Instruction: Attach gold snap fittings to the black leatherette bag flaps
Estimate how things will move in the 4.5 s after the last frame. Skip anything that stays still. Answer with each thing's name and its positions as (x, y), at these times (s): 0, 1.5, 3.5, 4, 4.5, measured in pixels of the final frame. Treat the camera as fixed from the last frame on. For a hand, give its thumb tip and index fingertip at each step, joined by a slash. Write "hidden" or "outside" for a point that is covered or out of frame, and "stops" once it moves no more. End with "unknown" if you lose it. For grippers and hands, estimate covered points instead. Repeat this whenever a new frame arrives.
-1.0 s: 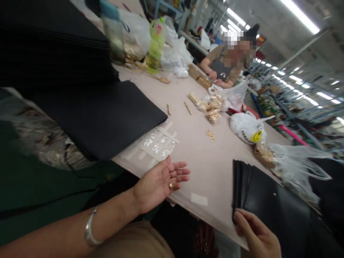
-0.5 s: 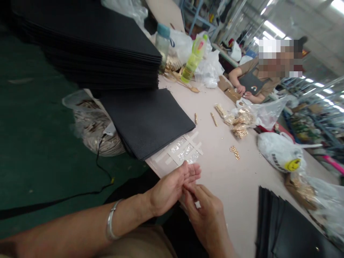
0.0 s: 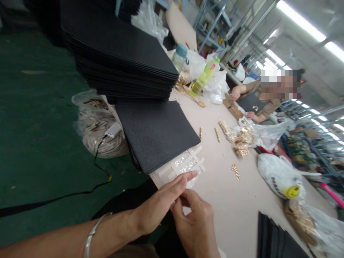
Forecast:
black leatherette flap: (159, 133) (159, 133) (193, 187) (195, 185) (197, 184)
left hand: (183, 177)/(195, 174) (112, 126)/(117, 128) (184, 212)/(203, 200) unknown
right hand: (179, 198)/(174, 194) (160, 130)/(157, 131) (243, 184)/(238, 177) (226, 154)/(222, 152) (224, 167)/(220, 166)

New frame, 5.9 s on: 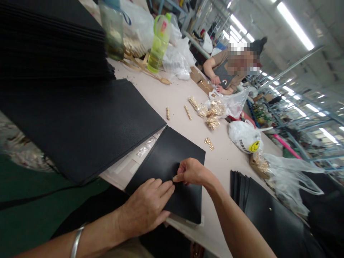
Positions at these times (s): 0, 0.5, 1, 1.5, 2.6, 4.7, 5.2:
black leatherette flap: (169, 168) (168, 171) (261, 191) hidden hidden (254, 200) (254, 200)
black leatherette flap: (86, 125) (86, 125) (86, 125) (86, 125) (96, 133) (171, 172) hidden
gold snap fitting: (174, 180) (172, 178) (242, 172) hidden hidden (258, 193) (258, 193)
gold snap fitting: hidden hidden hidden (161, 205) (92, 135) hidden hidden
left hand: (168, 211)/(175, 189) (159, 201)/(174, 193) (164, 178)/(180, 181) (150, 163)/(178, 169) outside/(17, 153) (163, 199)/(184, 182) unknown
right hand: (174, 179)/(178, 176) (184, 150)/(189, 141) (297, 211)/(291, 205) unknown

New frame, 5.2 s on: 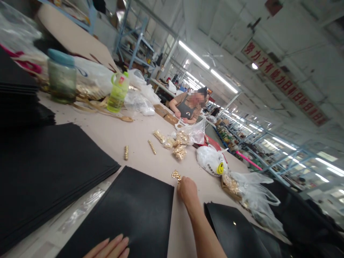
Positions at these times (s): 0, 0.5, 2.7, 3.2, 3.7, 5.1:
black leatherette flap: hidden hidden (213, 222) outside outside outside
stack of black flaps with snaps: (228, 237) (228, 237) (228, 237) (228, 237) outside outside
gold snap fitting: hidden hidden (204, 213) (252, 232) (246, 227) (247, 226)
right hand: (182, 183)/(181, 183) (157, 208)/(156, 210) (246, 227)/(243, 220) outside (274, 255)/(276, 250) outside

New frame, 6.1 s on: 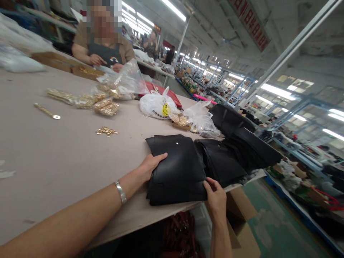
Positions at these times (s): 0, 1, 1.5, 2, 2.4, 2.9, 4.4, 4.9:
black leatherette flap: (176, 165) (176, 167) (175, 169) (175, 175) (176, 173) (174, 171) (179, 170) (165, 184)
stack of black flaps with snaps: (176, 172) (176, 172) (174, 173) (176, 176) (177, 175) (175, 174) (178, 174) (165, 190)
gold snap fitting: (177, 143) (177, 143) (176, 143) (181, 149) (179, 150) (178, 149) (181, 148) (167, 154)
left hand: (170, 155)/(167, 155) (164, 153)/(156, 147) (168, 133)/(166, 130) (185, 144)/(183, 142) (178, 135)/(175, 133) (156, 149)/(150, 146) (169, 161)/(169, 157) (153, 178)/(153, 176)
right hand: (206, 182)/(206, 180) (203, 164)/(201, 160) (199, 198)/(202, 193) (175, 201)/(190, 189) (195, 202)/(205, 193) (195, 160)/(202, 158) (204, 188)/(202, 187) (187, 214)/(183, 205)

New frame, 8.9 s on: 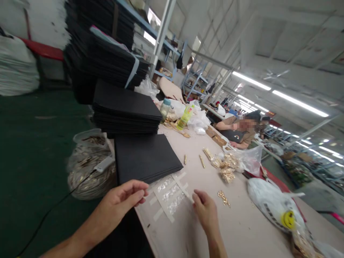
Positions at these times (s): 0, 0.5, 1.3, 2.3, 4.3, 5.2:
black leatherette flap: (146, 156) (146, 156) (146, 156) (146, 156) (132, 177) (165, 190)
row of gold snap fittings: (185, 160) (183, 158) (171, 208) (146, 184) hidden (139, 185)
gold snap fitting: hidden hidden hidden hidden (133, 165) (168, 185)
right hand: (192, 194)/(192, 191) (186, 159)/(186, 164) (174, 210)/(171, 201) (150, 184)/(149, 181) (131, 164)/(134, 167) (168, 183)/(170, 185)

